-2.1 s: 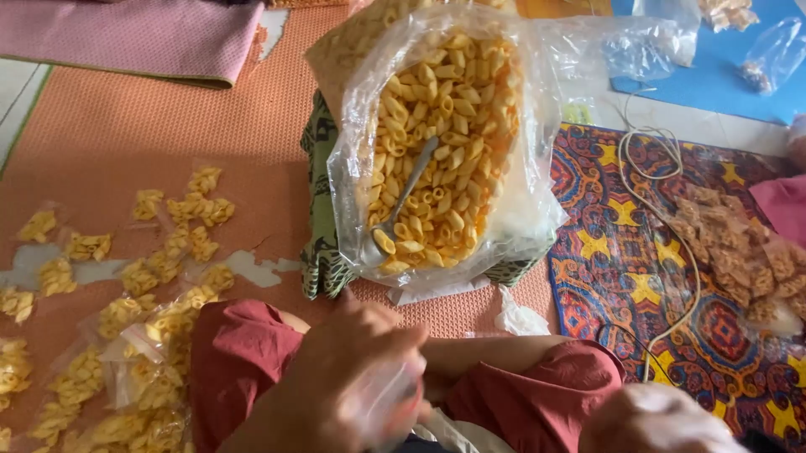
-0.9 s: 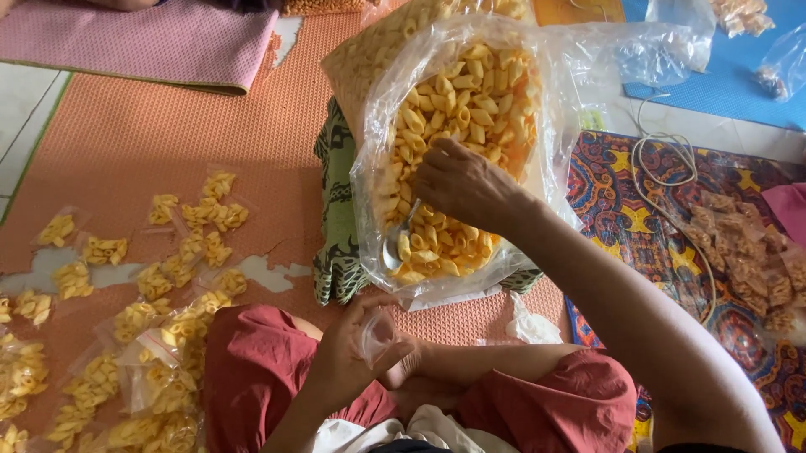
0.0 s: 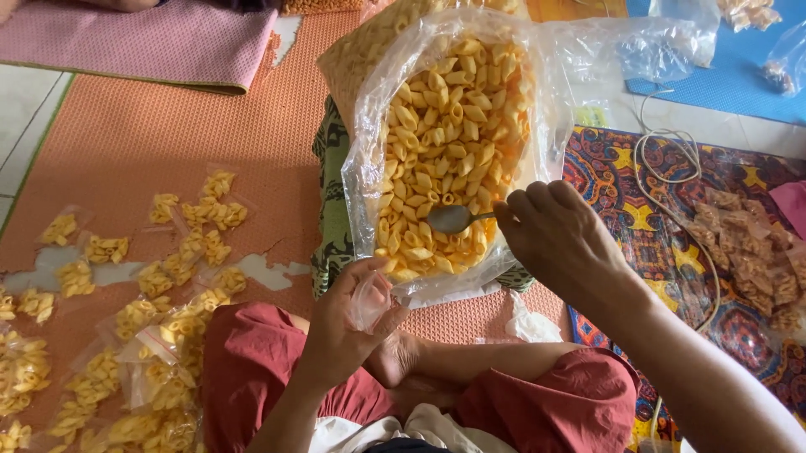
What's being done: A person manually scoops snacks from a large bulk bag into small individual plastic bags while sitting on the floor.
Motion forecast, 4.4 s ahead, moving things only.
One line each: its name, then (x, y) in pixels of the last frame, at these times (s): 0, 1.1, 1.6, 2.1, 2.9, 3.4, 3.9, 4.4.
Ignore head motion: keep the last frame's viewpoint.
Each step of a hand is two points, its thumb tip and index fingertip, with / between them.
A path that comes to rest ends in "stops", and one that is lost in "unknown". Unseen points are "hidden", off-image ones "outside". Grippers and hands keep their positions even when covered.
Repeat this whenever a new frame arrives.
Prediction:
metal spoon: (469, 218) (467, 262) (470, 247) (436, 234) (448, 269) (461, 230) (437, 220) (461, 246)
small clear zip bag: (369, 302) (392, 283) (393, 300) (380, 300) (383, 297) (385, 305) (379, 302) (379, 299)
left hand: (403, 315)/(388, 264) (417, 292)/(399, 245) (421, 316)/(408, 268) (417, 312)/(393, 263) (415, 308)/(395, 261) (415, 319)/(399, 269) (411, 312)/(391, 262) (405, 317)/(391, 258)
right hand: (519, 221)/(502, 198) (535, 270)/(509, 241) (538, 261)/(515, 229) (489, 243)/(479, 239) (519, 277)/(491, 250) (520, 245)/(513, 225) (484, 231)/(469, 217) (522, 251)/(503, 240)

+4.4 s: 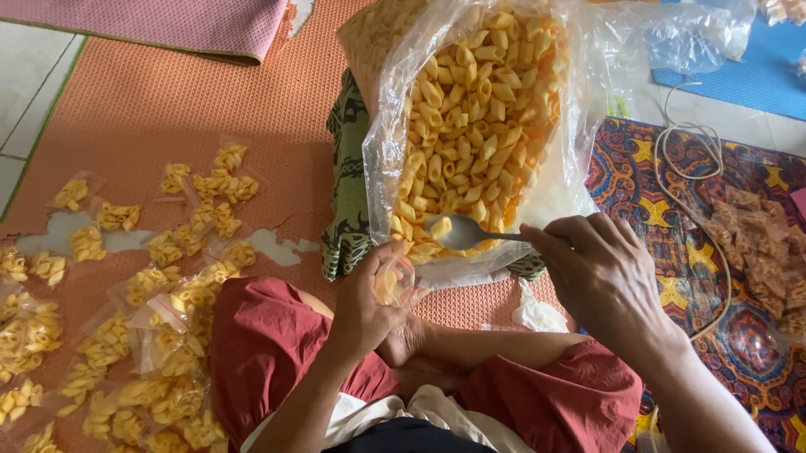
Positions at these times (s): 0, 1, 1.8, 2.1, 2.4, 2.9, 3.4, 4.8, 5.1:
metal spoon: (482, 234) (482, 207) (443, 222) (463, 222) (478, 251) (456, 250) (449, 230) (432, 278) (438, 279)
left hand: (417, 304)/(406, 243) (430, 312)/(411, 259) (434, 303)/(412, 248) (429, 303)/(407, 248) (430, 302)/(410, 246) (432, 299)/(415, 254) (432, 299)/(408, 244) (443, 302)/(422, 246) (439, 309)/(427, 253)
right hand: (544, 244)/(524, 230) (541, 229)/(529, 207) (488, 228)/(479, 228) (513, 230)/(505, 231) (539, 260)/(522, 242) (521, 274)/(507, 238) (496, 244)/(491, 235) (495, 287)/(490, 282) (503, 308)/(490, 280)

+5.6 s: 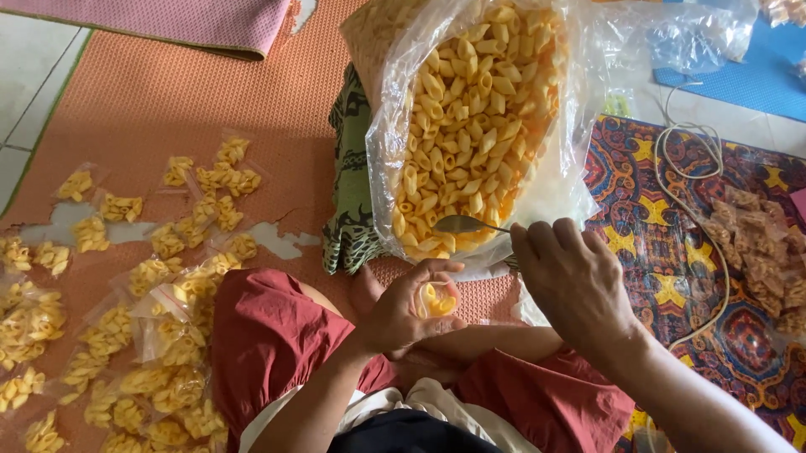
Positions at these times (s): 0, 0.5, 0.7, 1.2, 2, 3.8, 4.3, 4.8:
metal spoon: (479, 224) (462, 242) (468, 237) (500, 233) hidden (470, 126) stops
small clear zip bag: (435, 299) (447, 293) (448, 294) (419, 279) (420, 267) (468, 334) (464, 341) (472, 332)
left hand: (459, 329)/(461, 270) (472, 317)/(475, 263) (469, 318)/(474, 265) (448, 298)/(429, 230) (448, 297)/(436, 221) unknown
right hand: (532, 251)/(522, 231) (511, 252)/(497, 252) (509, 243)/(505, 242) (555, 236)/(545, 229) (547, 163)/(550, 165) (497, 335)/(508, 336) (490, 342)/(500, 340) (499, 339)/(511, 336)

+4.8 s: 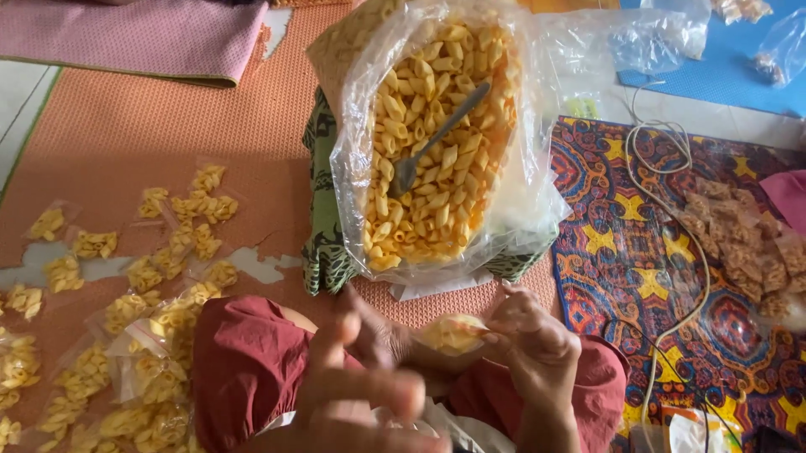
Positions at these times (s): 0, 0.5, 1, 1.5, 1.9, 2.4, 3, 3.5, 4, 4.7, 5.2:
small clear zip bag: (453, 333) (458, 310) (461, 306) (465, 305) (469, 307) (467, 307) (466, 317) (467, 323) (402, 344) hidden hidden
left hand: (440, 406)/(439, 424) (472, 339)/(473, 285) (449, 301)/(450, 294) (452, 306)/(453, 297) (455, 311)/(455, 307) (448, 311)/(449, 307) (455, 318)/(454, 312) (466, 335)/(463, 317) (401, 342)/(400, 342) (122, 356)/(68, 380) (329, 259)/(305, 235)
right hand: (481, 339)/(491, 335) (473, 316)/(474, 303) (478, 318)/(485, 308) (479, 315)/(488, 303) (479, 320)/(486, 315) (484, 316)/(493, 317) (479, 316)/(484, 317) (470, 331)/(476, 327) (406, 346)/(410, 341) (525, 272)/(584, 248) (544, 235)/(546, 220)

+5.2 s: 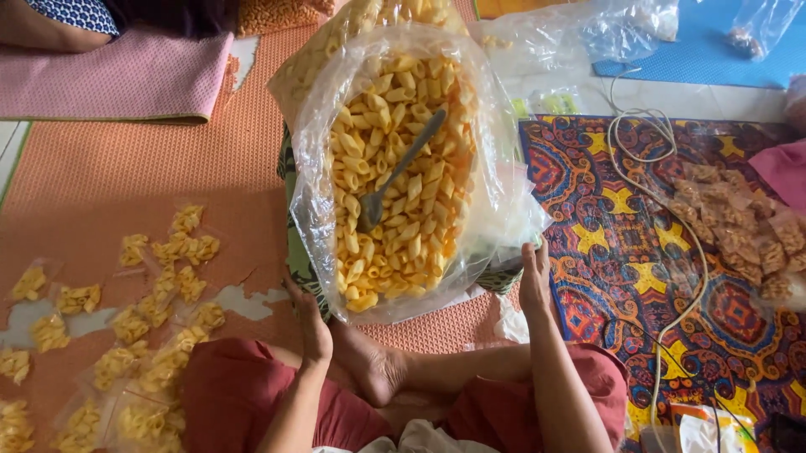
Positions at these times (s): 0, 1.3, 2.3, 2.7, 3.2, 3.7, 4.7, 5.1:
metal spoon: (399, 169) (399, 169) (399, 169) (399, 169) (399, 169) (399, 169) (390, 173) (418, 189)
small clear zip bag: hidden hidden (502, 234) (528, 271) (460, 318) (418, 331) (325, 289) (328, 260)
left hand: (311, 291)/(287, 267) (382, 344)/(364, 313) (473, 251)/(476, 233) (476, 281)/(485, 259) (468, 329)/(463, 292) (445, 346)/(428, 280) (369, 309)/(332, 238) (370, 274)/(327, 207)
right hand: (531, 243)/(534, 227) (483, 234)/(488, 226) (519, 227)/(510, 226) (554, 294)/(538, 291) (488, 343)/(485, 328) (436, 358)/(436, 346) (451, 152)/(450, 151) (467, 178)/(466, 189)

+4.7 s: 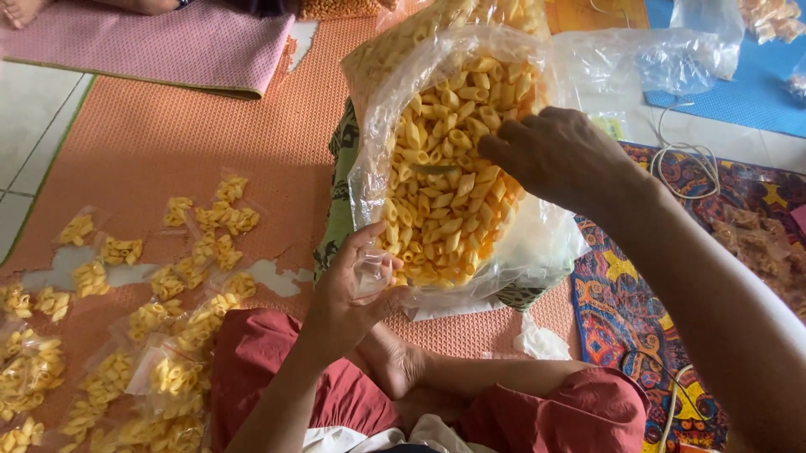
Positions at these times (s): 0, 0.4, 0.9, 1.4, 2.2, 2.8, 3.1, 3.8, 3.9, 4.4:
metal spoon: (443, 167) (470, 187) (476, 168) (494, 196) (439, 306) (439, 248) (447, 232) (466, 231) (458, 226) (481, 250)
small clear zip bag: (370, 271) (377, 243) (393, 221) (431, 209) (380, 224) (377, 226) (380, 232) (421, 234) (424, 235) (373, 245)
left hand: (412, 296)/(381, 223) (417, 262)/(381, 192) (437, 235)/(402, 169) (462, 233)/(437, 160) (421, 238)/(387, 170) (419, 241)/(384, 171) (425, 243)/(391, 175) (450, 248)/(424, 181) (451, 249)/(426, 184) (415, 254)/(378, 188)
right hand: (508, 155)/(507, 154) (520, 182)/(518, 193) (514, 166)/(516, 181) (549, 181)/(549, 193) (475, 307)/(468, 298) (477, 259)/(459, 251) (487, 240)/(471, 237) (525, 226)/(514, 223) (522, 220)/(515, 229) (537, 261)/(518, 246)

